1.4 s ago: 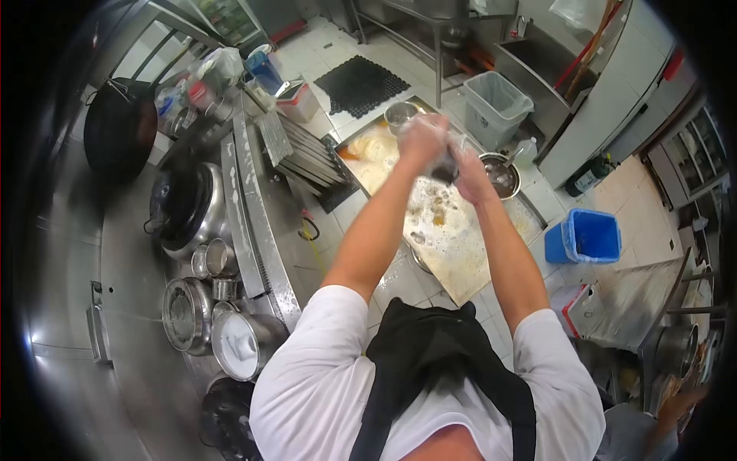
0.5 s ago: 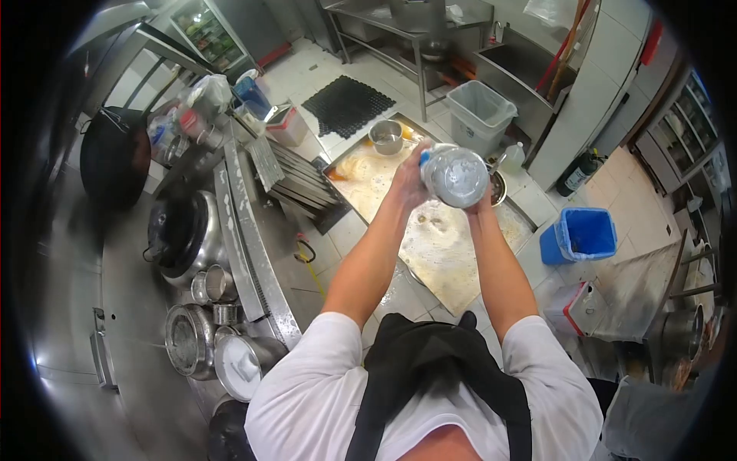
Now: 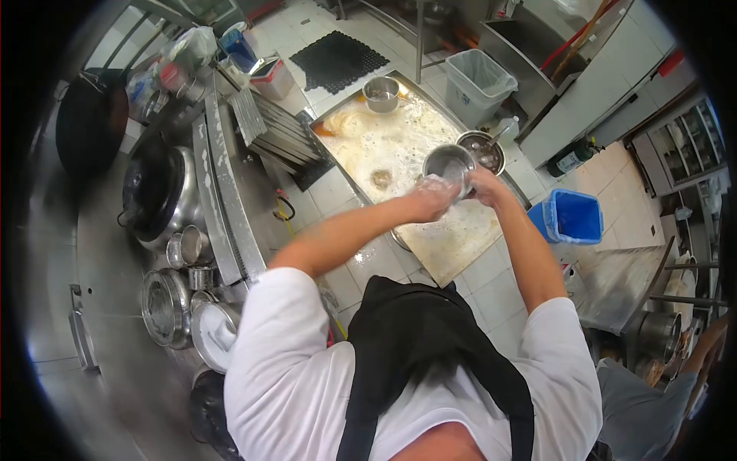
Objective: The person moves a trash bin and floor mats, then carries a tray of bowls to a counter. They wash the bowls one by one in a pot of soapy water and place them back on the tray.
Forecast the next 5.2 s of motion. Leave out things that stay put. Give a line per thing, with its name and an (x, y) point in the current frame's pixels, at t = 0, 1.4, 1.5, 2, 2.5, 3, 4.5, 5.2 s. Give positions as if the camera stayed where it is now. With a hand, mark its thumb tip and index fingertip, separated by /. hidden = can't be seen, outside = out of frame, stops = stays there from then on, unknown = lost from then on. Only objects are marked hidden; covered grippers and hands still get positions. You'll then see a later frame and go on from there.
small steel bowl: (449, 171) (196, 282) (202, 297) stops
small round steel bowl: (381, 95) (381, 95) (381, 95) (381, 95) (381, 95) (381, 95) (403, 152) (401, 153)
blue-green scouring sponge: (433, 182) hidden hidden hidden (237, 344) (237, 344) (196, 332) (406, 155)
steel ladle: (489, 145) hidden hidden hidden (478, 148) (447, 153) (427, 125) (427, 125)
left hand: (443, 194)/(450, 182) (199, 286)/(182, 285) (193, 296)/(185, 298) (223, 324)/(211, 323) (291, 239)/(285, 227) (445, 148)/(436, 145) (199, 333)/(198, 328) (404, 164)/(408, 158)
right hand: (461, 172)/(454, 157) (487, 177)/(497, 167) (477, 176)/(470, 164) (478, 158)/(480, 158) (492, 143)/(494, 140) (451, 176)/(448, 180) (416, 142)/(408, 125) (402, 133)/(391, 129)

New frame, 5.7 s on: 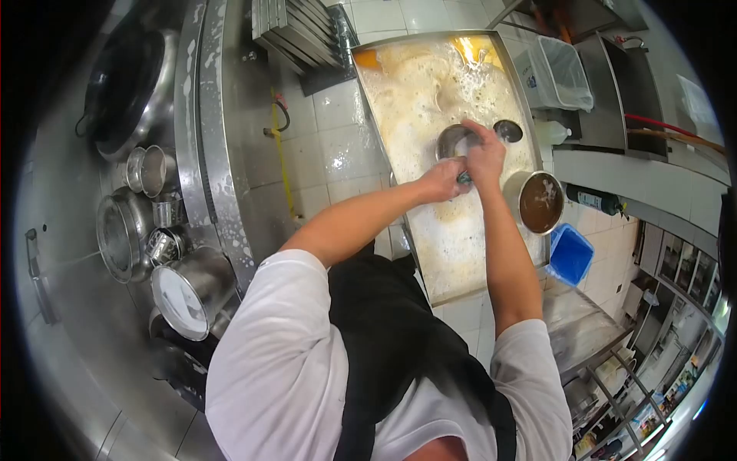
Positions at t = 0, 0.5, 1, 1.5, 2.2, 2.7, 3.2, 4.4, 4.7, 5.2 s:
small round steel bowl: (459, 151) (459, 163) (466, 154) (469, 162) (469, 165) (482, 162) (492, 137) (516, 204) (494, 199) (533, 202)
blue-green scouring sponge: (463, 177) hidden hidden hidden hidden hidden (456, 111) (498, 217) (512, 275) (451, 273)
left hand: (461, 184)/(465, 172) (453, 173)/(466, 164) (465, 175)/(475, 166) (468, 183)/(477, 175) (470, 185)/(478, 177) (464, 185)/(469, 177) (467, 115)/(469, 106) (521, 264)/(538, 226) (514, 198)/(537, 165) (529, 215)/(545, 224)
right hand: (478, 146)/(465, 122) (471, 145)/(455, 130) (477, 136)/(459, 122) (480, 149)/(466, 134) (490, 150)/(474, 128) (493, 147)/(479, 128) (528, 165)/(511, 144) (552, 243)/(538, 221) (558, 254)/(535, 229) (566, 252)/(563, 228)

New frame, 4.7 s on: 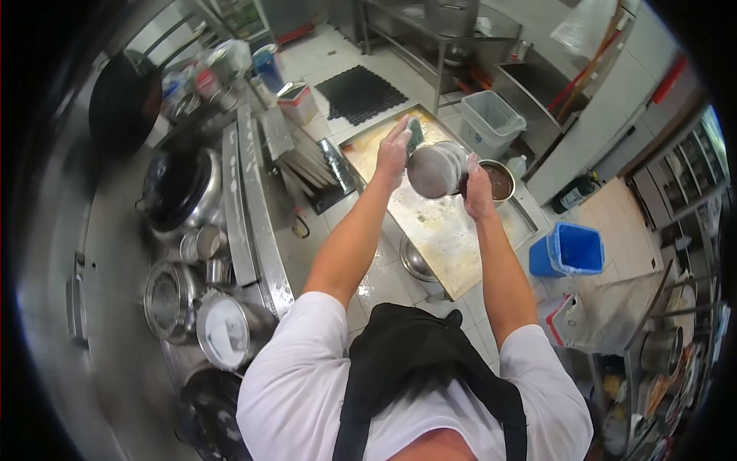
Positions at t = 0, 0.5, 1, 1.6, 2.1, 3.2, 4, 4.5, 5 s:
small round steel bowl: (438, 169) (471, 167) (416, 172) (189, 271) (198, 267) stops
blue-green scouring sponge: (413, 134) (403, 164) (394, 192) (169, 280) (220, 325) hidden hidden (264, 312) (264, 312)
steel pot of brown water: (495, 182) (495, 182) (495, 182) (481, 193) (472, 192) (476, 188) (470, 185) stops
left hand: (412, 127)/(417, 114) (445, 148)/(462, 151) (373, 172)/(379, 171) (177, 287)/(170, 288) (226, 333)/(215, 324) (460, 188)/(460, 181) (462, 189)/(457, 186) (489, 174)/(481, 172) (470, 192)/(465, 196)
right hand: (472, 152)/(454, 154) (498, 167)/(484, 155) (452, 177)/(452, 176) (463, 204)/(466, 196) (463, 206)/(470, 213) (493, 186)/(491, 174) (488, 179)/(488, 172) (494, 174)/(483, 178) (483, 175)/(483, 173)

